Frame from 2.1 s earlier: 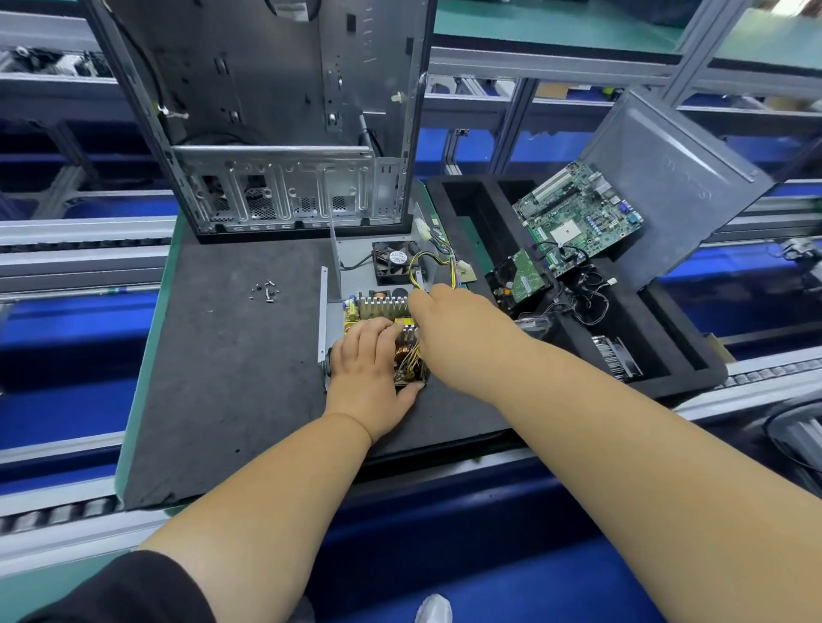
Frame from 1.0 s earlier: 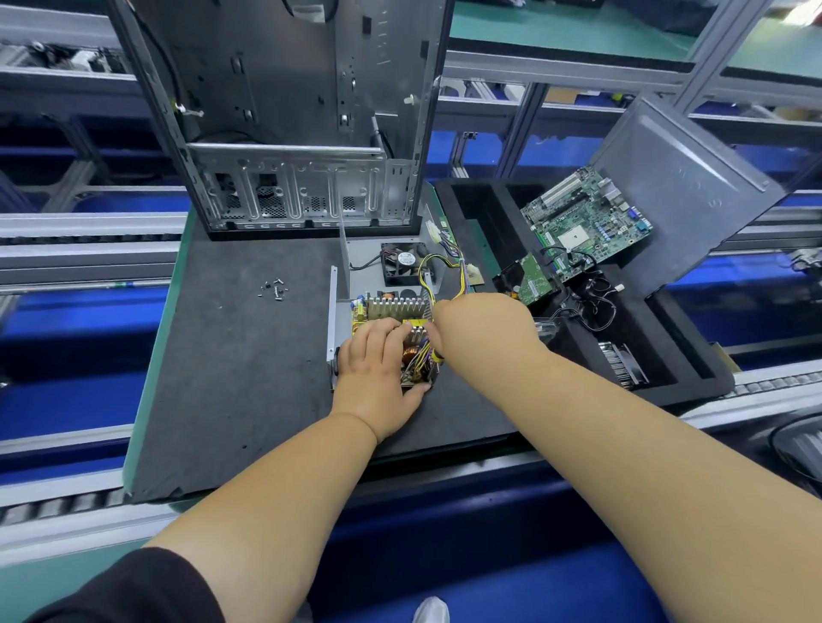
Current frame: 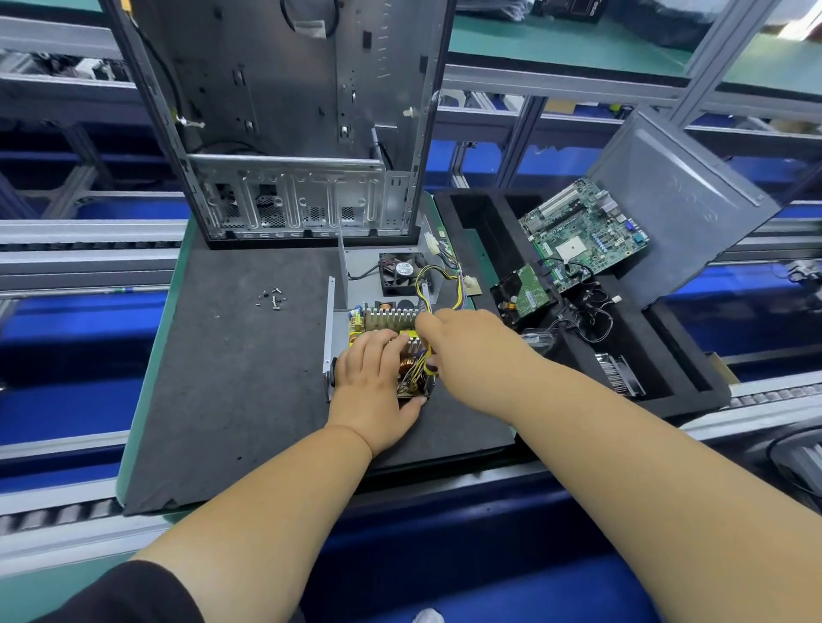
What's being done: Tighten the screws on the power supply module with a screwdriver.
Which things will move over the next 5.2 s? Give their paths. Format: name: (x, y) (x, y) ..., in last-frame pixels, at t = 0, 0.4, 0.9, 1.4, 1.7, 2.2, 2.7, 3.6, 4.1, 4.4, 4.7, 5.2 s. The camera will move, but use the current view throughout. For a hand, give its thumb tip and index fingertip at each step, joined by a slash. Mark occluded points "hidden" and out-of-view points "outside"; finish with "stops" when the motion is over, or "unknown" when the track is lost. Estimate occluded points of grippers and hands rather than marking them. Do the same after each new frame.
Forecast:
open power supply module: (392, 326) (392, 326) (392, 326) (421, 347) (447, 356) (430, 355) (402, 337) (363, 351) (408, 373) (409, 355) stops
yellow and black screwdriver: hidden hidden (440, 292) (452, 276) (484, 279) (469, 301) (433, 272) (358, 258) (367, 245) (352, 240) (352, 238) (369, 225)
left hand: (419, 403)/(399, 339) (417, 399)/(398, 340) (315, 326)/(308, 292) (337, 339)/(331, 354) (372, 362)/(369, 371) (348, 304)/(339, 315) (355, 361)/(340, 375) (317, 310)/(308, 319) (367, 350)/(349, 347) (381, 338)/(362, 338) (296, 302)/(290, 309) (274, 289)/(272, 296)
right hand: (429, 349)/(428, 334) (425, 346)/(438, 333) (429, 280)/(447, 278) (468, 293)/(463, 289) (477, 310)/(471, 295) (446, 324)/(480, 326) (428, 295)/(441, 294) (353, 279)/(352, 278) (360, 266)/(371, 270) (348, 260)/(361, 260) (351, 249)/(356, 242) (380, 243)/(376, 227)

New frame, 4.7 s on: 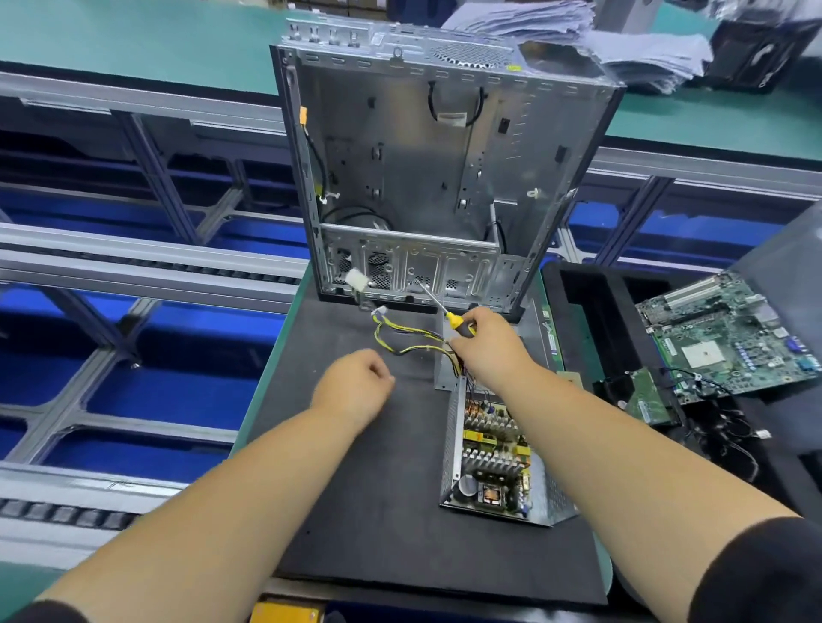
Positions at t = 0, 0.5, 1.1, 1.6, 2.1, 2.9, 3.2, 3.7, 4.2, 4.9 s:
yellow and black screwdriver: (455, 321) (475, 312) (522, 316) (602, 388) (705, 441) (624, 341) (628, 339) (658, 373) (645, 388) (598, 394)
small silver screw: hidden hidden (358, 333) (482, 370) (559, 407) (538, 341) (555, 333) (584, 380) (586, 399) hidden
left hand: (388, 377)/(382, 384) (369, 353)/(366, 360) (353, 331)/(359, 328) (469, 371)/(481, 375) (553, 403)/(563, 405) (530, 338)/(540, 343) (522, 319)/(544, 328) (551, 420)/(517, 406) (548, 412)/(520, 396) (543, 407)/(521, 409)
right hand: (452, 333)/(458, 327) (482, 333)/(481, 316) (530, 317)/(534, 313) (621, 379)/(624, 385) (724, 432)/(731, 440) (650, 328)/(652, 342) (655, 325)/(654, 339) (683, 359)/(690, 370) (662, 373)/(677, 375) (590, 387)/(605, 389)

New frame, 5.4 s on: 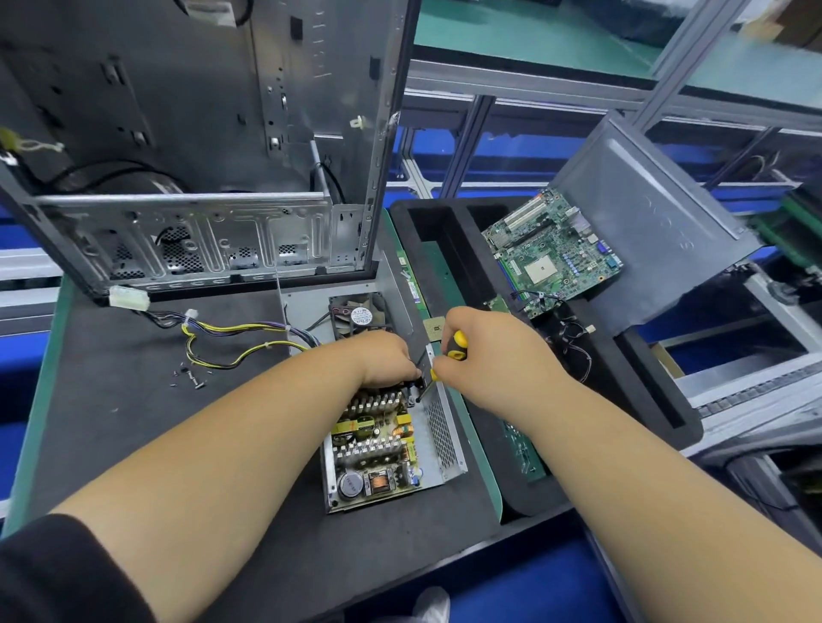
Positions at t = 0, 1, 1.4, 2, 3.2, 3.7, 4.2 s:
yellow and black screwdriver: (450, 352) (439, 357) (433, 361) (431, 369) (426, 370) stops
right hand: (441, 358)/(451, 351) (431, 359)/(441, 354) (422, 363)/(433, 354) (433, 369)/(424, 364) (435, 363)/(421, 358) (421, 362)/(426, 352) (439, 360)/(422, 357)

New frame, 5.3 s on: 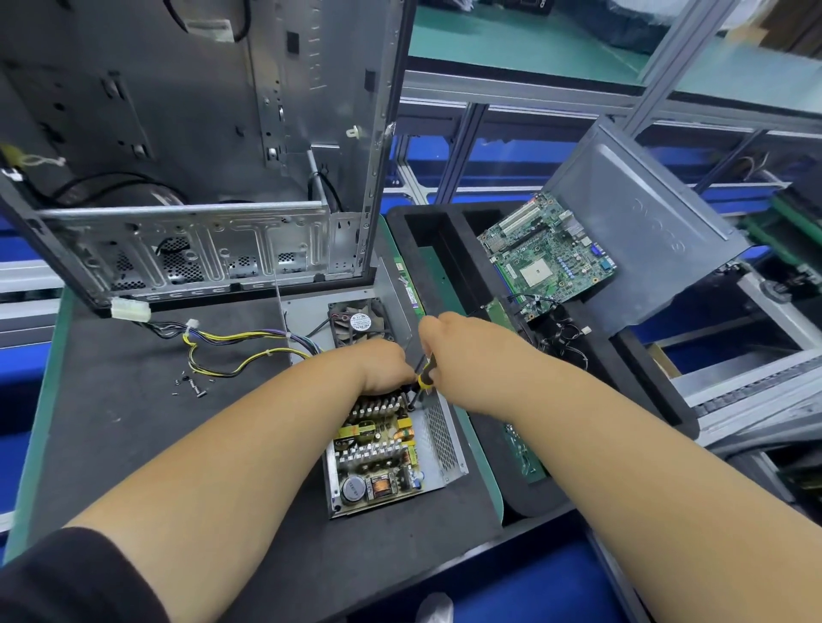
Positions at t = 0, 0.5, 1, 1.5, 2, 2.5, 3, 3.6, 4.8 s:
right hand: (432, 362)/(434, 346) (422, 346)/(437, 357) (432, 350)/(435, 345) (417, 349)/(440, 337) (435, 348)/(437, 338) (434, 360)/(432, 331) (426, 342)/(459, 358) (434, 356)/(431, 342) (413, 351)/(431, 336)

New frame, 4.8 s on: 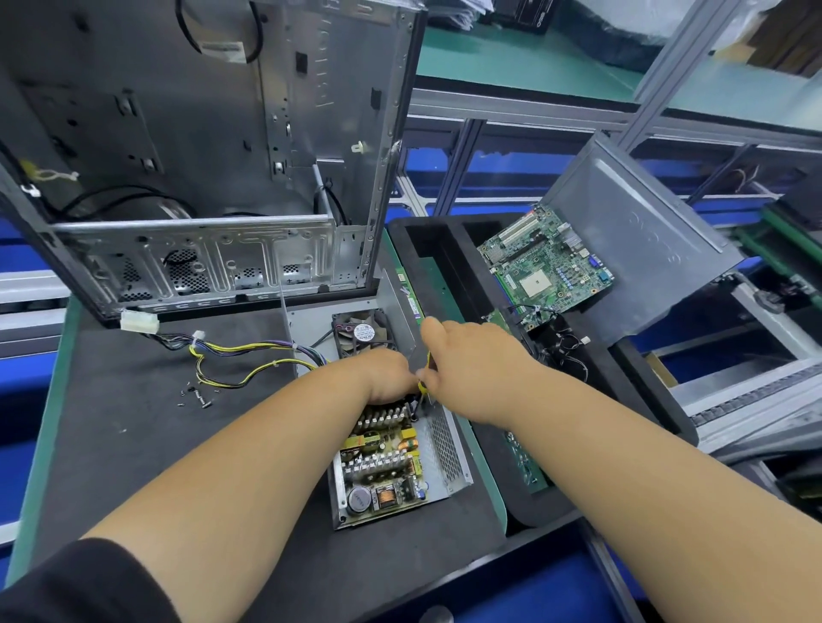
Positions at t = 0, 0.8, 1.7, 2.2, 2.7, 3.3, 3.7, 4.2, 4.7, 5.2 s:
open power supply module: (393, 451) (393, 451) (393, 451) (393, 451) (393, 451) (397, 455) (341, 490) (322, 491) (318, 487) (342, 477)
yellow and black screwdriver: (424, 384) (423, 392) (445, 366) (435, 307) (426, 307) (456, 326) (429, 339) (277, 334) (264, 338) (384, 329)
left hand: (413, 377)/(394, 395) (414, 384)/(394, 393) (418, 373)/(408, 377) (308, 327)/(272, 341) (265, 386)/(273, 381) (331, 473)/(321, 445) (248, 485)/(267, 437) (241, 480)/(240, 458) (217, 494)/(225, 483) (249, 445)/(266, 438)
right hand: (419, 363)/(437, 348) (417, 370)/(450, 374) (434, 358)/(451, 346) (467, 310)/(462, 314) (449, 343)/(422, 318) (448, 341)/(469, 358) (427, 361)/(422, 366) (273, 358)/(295, 344) (278, 342)/(257, 319) (389, 338)/(402, 331)

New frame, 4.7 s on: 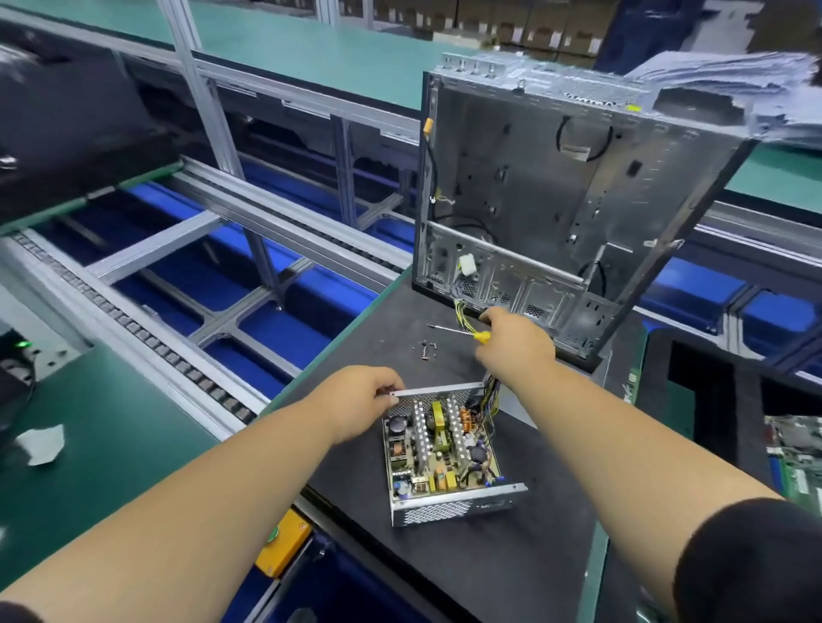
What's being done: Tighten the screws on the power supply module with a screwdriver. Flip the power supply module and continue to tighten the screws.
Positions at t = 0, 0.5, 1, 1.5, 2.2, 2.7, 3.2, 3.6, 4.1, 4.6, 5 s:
open power supply module: (443, 452) (462, 461) (463, 465) (464, 467) (486, 485) (507, 441) (521, 426) stops
yellow and black screwdriver: (480, 337) (569, 385) (522, 384) (502, 385) (540, 416) (576, 411) (607, 351) (578, 320) (536, 305) (535, 316) (552, 312)
small silver screw: hidden hidden hidden hidden hidden hidden hidden hidden hidden (424, 341) (426, 304)
left hand: (395, 396)/(402, 395) (427, 387)/(438, 393) (431, 398)/(440, 371) (420, 483)/(413, 478) (445, 455)/(451, 465) (483, 384)/(482, 400) (506, 360)/(494, 375) (437, 306)/(444, 313) (409, 343)/(412, 339) (421, 341)/(426, 343) (423, 303)/(425, 304)
right hand: (487, 344)/(485, 322) (570, 398)/(584, 396) (504, 399)/(520, 395) (503, 400)/(490, 394) (541, 432)/(516, 417) (557, 417)/(544, 414) (578, 373)/(577, 360) (576, 340)/(569, 326) (539, 317)/(539, 307) (537, 328)/(541, 316) (554, 327)/(563, 318)

